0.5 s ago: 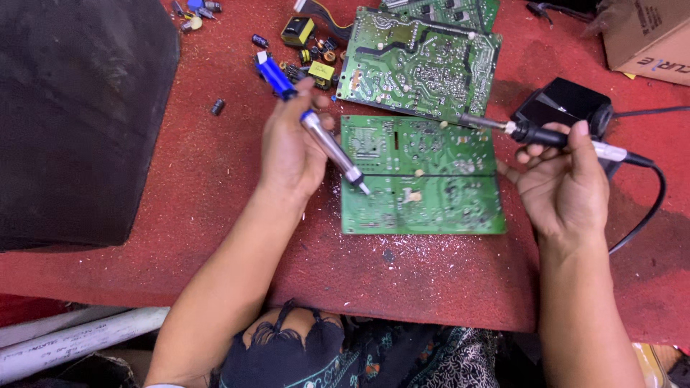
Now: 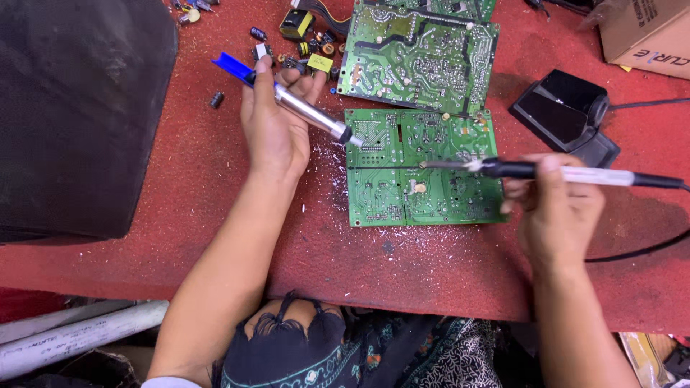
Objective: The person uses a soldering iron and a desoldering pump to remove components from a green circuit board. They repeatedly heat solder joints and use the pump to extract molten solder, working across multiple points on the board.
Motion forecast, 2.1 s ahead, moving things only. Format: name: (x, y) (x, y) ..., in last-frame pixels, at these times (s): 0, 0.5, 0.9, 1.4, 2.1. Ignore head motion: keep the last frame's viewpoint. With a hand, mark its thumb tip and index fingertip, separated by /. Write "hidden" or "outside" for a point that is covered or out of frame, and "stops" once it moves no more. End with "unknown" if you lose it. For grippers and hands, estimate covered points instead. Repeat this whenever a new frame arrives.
white and black soldering iron: (537, 170) (451, 198) (449, 199) (439, 209) (441, 207)
left hand: (264, 68)/(270, 62) (293, 70)/(288, 49) (301, 73)/(298, 51) (306, 77)/(298, 51) (298, 75)/(290, 49)
right hand: (546, 160)/(532, 162) (449, 194)/(447, 186) (448, 193)/(444, 187) (434, 207)/(435, 196) (437, 205)/(435, 194)

